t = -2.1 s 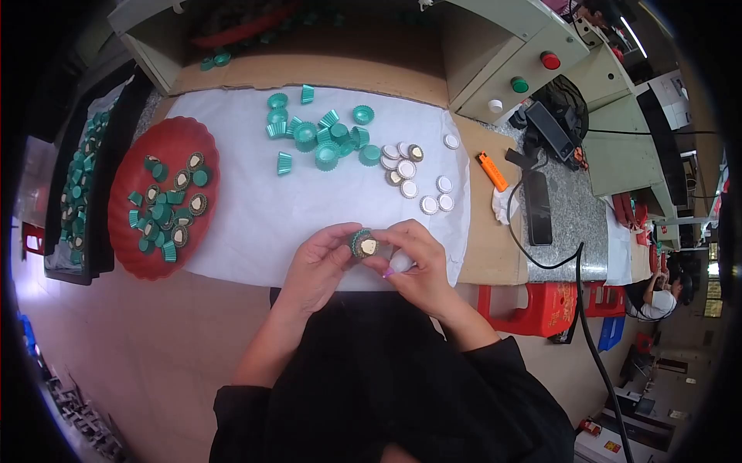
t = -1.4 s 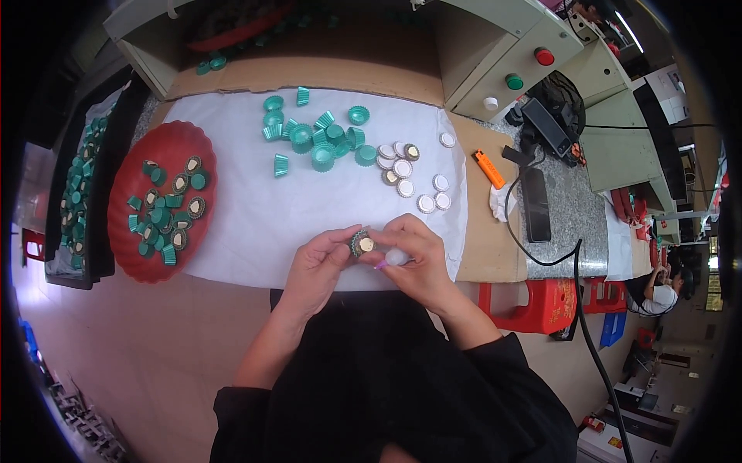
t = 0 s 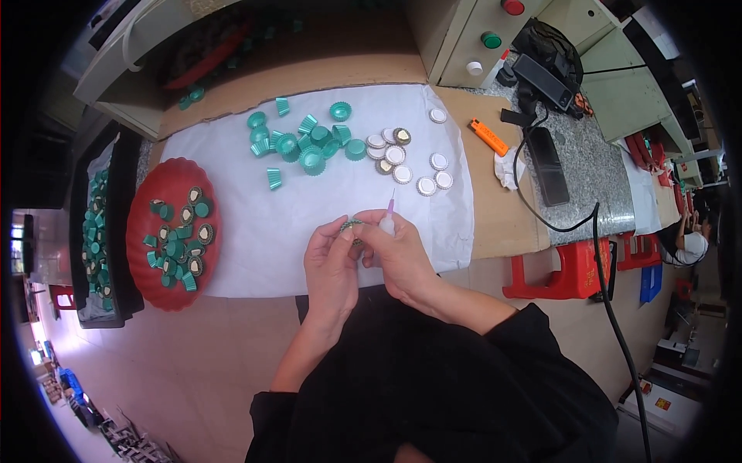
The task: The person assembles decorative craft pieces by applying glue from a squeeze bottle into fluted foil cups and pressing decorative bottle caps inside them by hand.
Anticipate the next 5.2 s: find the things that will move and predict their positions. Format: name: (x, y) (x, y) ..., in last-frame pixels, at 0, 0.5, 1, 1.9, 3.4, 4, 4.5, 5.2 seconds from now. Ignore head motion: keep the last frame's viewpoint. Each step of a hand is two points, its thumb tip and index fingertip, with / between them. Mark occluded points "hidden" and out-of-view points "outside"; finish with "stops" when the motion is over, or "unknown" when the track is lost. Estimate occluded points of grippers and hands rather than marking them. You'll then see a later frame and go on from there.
translucent glue bottle with pink nozzle: (386, 226) (397, 221) (397, 226) (401, 231) (425, 195) (411, 220) (392, 232) (391, 233)
green fluted foil cup: (274, 178) (274, 178) (274, 178) (274, 178) (339, 232) (336, 223) stops
left hand: (348, 233)/(349, 222) (351, 234)/(346, 219) (353, 233)/(352, 216) (274, 195)/(256, 181) (333, 244)/(337, 218) (321, 229)/(331, 210) (327, 233)/(334, 213) (331, 234)/(331, 213)
right hand: (361, 226)/(360, 222) (367, 229)/(361, 214) (368, 229)/(363, 224) (389, 212)/(383, 217) (432, 194)/(425, 184) (400, 232)/(413, 208) (377, 245)/(393, 219) (377, 247)/(391, 221)

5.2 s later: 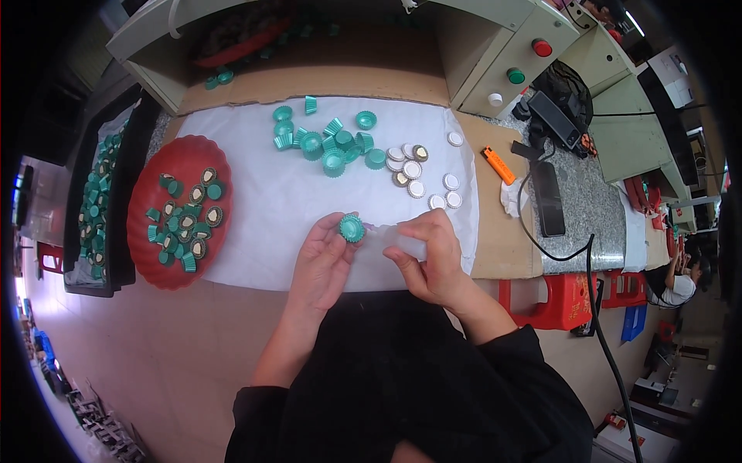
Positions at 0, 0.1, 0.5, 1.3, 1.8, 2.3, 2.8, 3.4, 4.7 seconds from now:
translucent glue bottle with pink nozzle: (403, 242) (404, 240) (411, 239) (398, 232) (442, 212) (481, 200) (444, 208) (438, 211) (435, 237)
green fluted foil cup: (351, 228) (352, 228) (353, 229) (347, 231) (346, 229) (375, 231) (376, 231) (378, 233) (382, 230)
bottle cap with gold emblem and white underside: (437, 201) (437, 201) (437, 201) (437, 201) (437, 201) (437, 201) (428, 207) (417, 214) (402, 235)
left hand: (341, 237)/(343, 216) (341, 236)/(343, 216) (343, 237)/(348, 215) (333, 236)/(345, 217) (334, 235)/(344, 217) (362, 238)/(369, 218) (364, 238)/(370, 219) (369, 243)/(372, 223) (377, 238)/(385, 215)
right hand: (387, 254)/(405, 231) (389, 251)/(406, 229) (396, 250)/(410, 226) (383, 242)/(402, 220) (427, 219)/(439, 195) (468, 207)/(478, 191) (440, 214)/(438, 201) (423, 220)/(433, 206) (408, 248)/(413, 223)

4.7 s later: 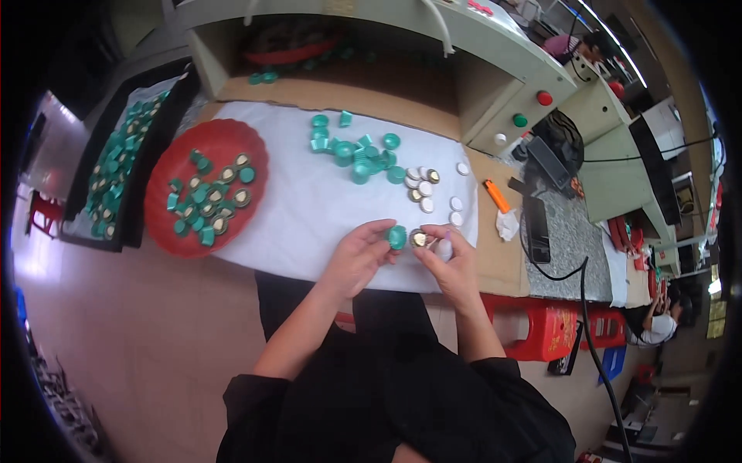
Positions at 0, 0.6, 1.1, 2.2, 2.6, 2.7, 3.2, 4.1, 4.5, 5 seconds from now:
translucent glue bottle with pink nozzle: (443, 248) (438, 254) (431, 255) (424, 257) (416, 258) (415, 254) (415, 242) (415, 240) (415, 238) (421, 243)
bottle cap with gold emblem and white underside: (419, 238) (413, 245) (406, 244) (399, 245) (397, 247) (394, 244) (386, 237) (388, 233) (387, 238) (391, 225)
left hand: (392, 242)/(401, 224) (391, 252)/(393, 233) (384, 245)/(391, 229) (385, 247)/(395, 235) (391, 248)/(396, 235) (390, 245)/(393, 232) (382, 241)/(382, 232) (385, 236)/(385, 225) (382, 238)/(385, 231) (388, 237)/(387, 216)
right hand: (419, 254)/(425, 234) (412, 262)/(420, 238) (404, 262)/(413, 237) (401, 262)/(407, 237) (402, 263)/(402, 239) (399, 260)/(400, 235) (395, 240)/(391, 233) (396, 236)/(391, 232) (397, 235)/(389, 234) (408, 232)/(397, 233)

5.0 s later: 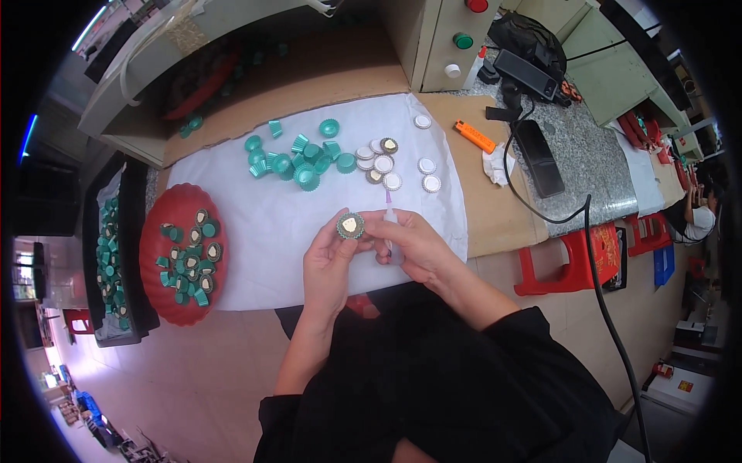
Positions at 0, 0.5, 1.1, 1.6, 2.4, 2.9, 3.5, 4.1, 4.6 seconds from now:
translucent glue bottle with pink nozzle: (392, 229) (392, 231) (383, 230) (385, 226) (387, 163) (386, 198) (409, 198) (404, 215) (386, 227)
bottle cap with gold emblem and white underside: (350, 226) (347, 230) (348, 241) (349, 235) hidden hidden hidden hidden hidden
green fluted foil cup: (306, 176) (306, 176) (306, 176) (306, 176) (306, 176) (315, 195) (341, 227) stops
left hand: (354, 237)/(350, 212) (357, 245)/(345, 220) (348, 238)/(348, 229) (350, 237)/(349, 227) (228, 213)/(220, 202) (326, 210)/(311, 188) (326, 228)/(341, 215) stops
right hand: (372, 225)/(364, 228) (371, 229)/(362, 228) (361, 238)/(356, 233) (362, 232)/(358, 230) (375, 153)/(369, 159) (384, 189)/(375, 181) (408, 206)/(408, 184) (393, 225)/(404, 200) (375, 240)/(384, 216)

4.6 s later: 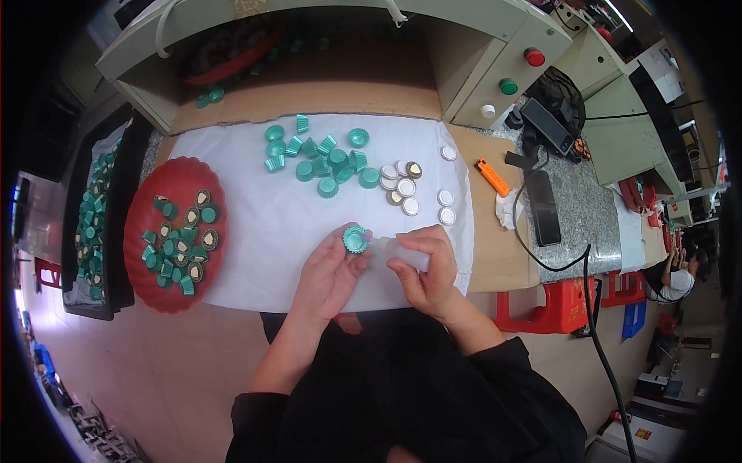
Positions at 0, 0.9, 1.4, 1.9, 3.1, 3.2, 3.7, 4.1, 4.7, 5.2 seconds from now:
translucent glue bottle with pink nozzle: (405, 252) (415, 244) (409, 242) (410, 233) (422, 206) (426, 204) (421, 221) (423, 225) (416, 256) (408, 267)
green fluted foil cup: (355, 238) (361, 243) (359, 244) (356, 243) (364, 248) (365, 248) (365, 248) (368, 249) stops
bottle cap with gold emblem and white underside: (409, 206) (409, 206) (409, 206) (409, 206) (413, 214) (413, 215) (410, 222) (408, 228) (388, 247) (379, 257)
left hand: (338, 239)/(356, 227) (343, 241)/(358, 227) (341, 239)/(361, 228) (338, 240)/(358, 228) (344, 245)/(361, 234) (345, 245)/(362, 233) (347, 247)/(364, 234) (356, 252)/(367, 236) stops
right hand: (390, 263)/(407, 242) (401, 255)/(413, 234) (394, 252)/(408, 232) (396, 238)/(410, 224) (418, 211)/(421, 199) (426, 211)/(427, 204) (401, 224)/(430, 233) (408, 235)/(425, 218) (393, 265)/(392, 235) (392, 275)/(388, 242)

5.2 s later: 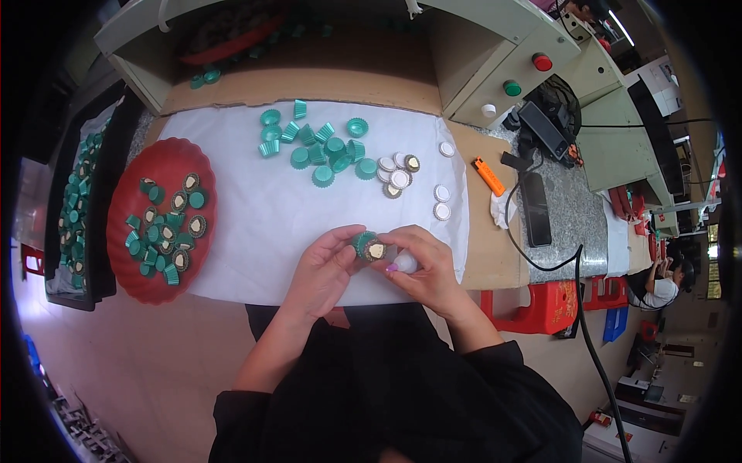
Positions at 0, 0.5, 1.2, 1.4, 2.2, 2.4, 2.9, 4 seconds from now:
translucent glue bottle with pink nozzle: (403, 262) (407, 260) (402, 260) (398, 262) (396, 247) (395, 239) (390, 235) (386, 234)
green fluted foil cup: (366, 244) (366, 246) (367, 247) (366, 248) (358, 243) (355, 237) (353, 232) (352, 231)
bottle cap with gold emblem and white underside: (376, 250) (377, 249) (372, 248) (370, 248) (361, 244) (357, 238) stops
left hand: (351, 248)/(364, 230) (354, 250)/(368, 230) (356, 252)/(368, 230) (357, 253)/(370, 233) (358, 246)/(359, 234) (353, 239)/(357, 226) (349, 238)/(350, 228) (348, 231)/(348, 224)
right hand: (386, 269)/(385, 235) (388, 267)/(387, 237) (384, 267)/(382, 238) (383, 266)/(379, 239) (372, 258)/(372, 231) (368, 244)/(363, 241) (367, 236)/(361, 232) (360, 233)/(361, 228)

